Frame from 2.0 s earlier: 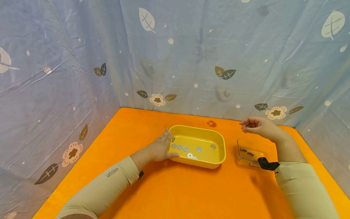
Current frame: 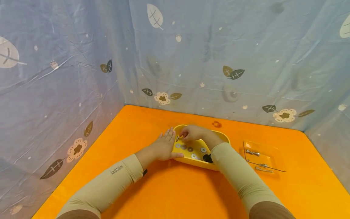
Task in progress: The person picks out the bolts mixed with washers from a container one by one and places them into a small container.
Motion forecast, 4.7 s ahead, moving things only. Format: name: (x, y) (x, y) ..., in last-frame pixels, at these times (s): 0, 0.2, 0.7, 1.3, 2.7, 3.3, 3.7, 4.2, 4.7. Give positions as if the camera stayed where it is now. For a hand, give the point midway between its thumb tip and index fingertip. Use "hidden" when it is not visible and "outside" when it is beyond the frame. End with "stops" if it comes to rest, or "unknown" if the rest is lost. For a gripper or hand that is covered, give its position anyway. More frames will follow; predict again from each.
small metal bolt: (178, 139) (178, 139) (178, 139) hidden (194, 130) (217, 128) (244, 131) (265, 141) (259, 158)
right hand: (182, 140) (181, 142) (180, 143) (178, 142) (195, 133) (219, 131) (246, 134) (267, 143) (272, 147)

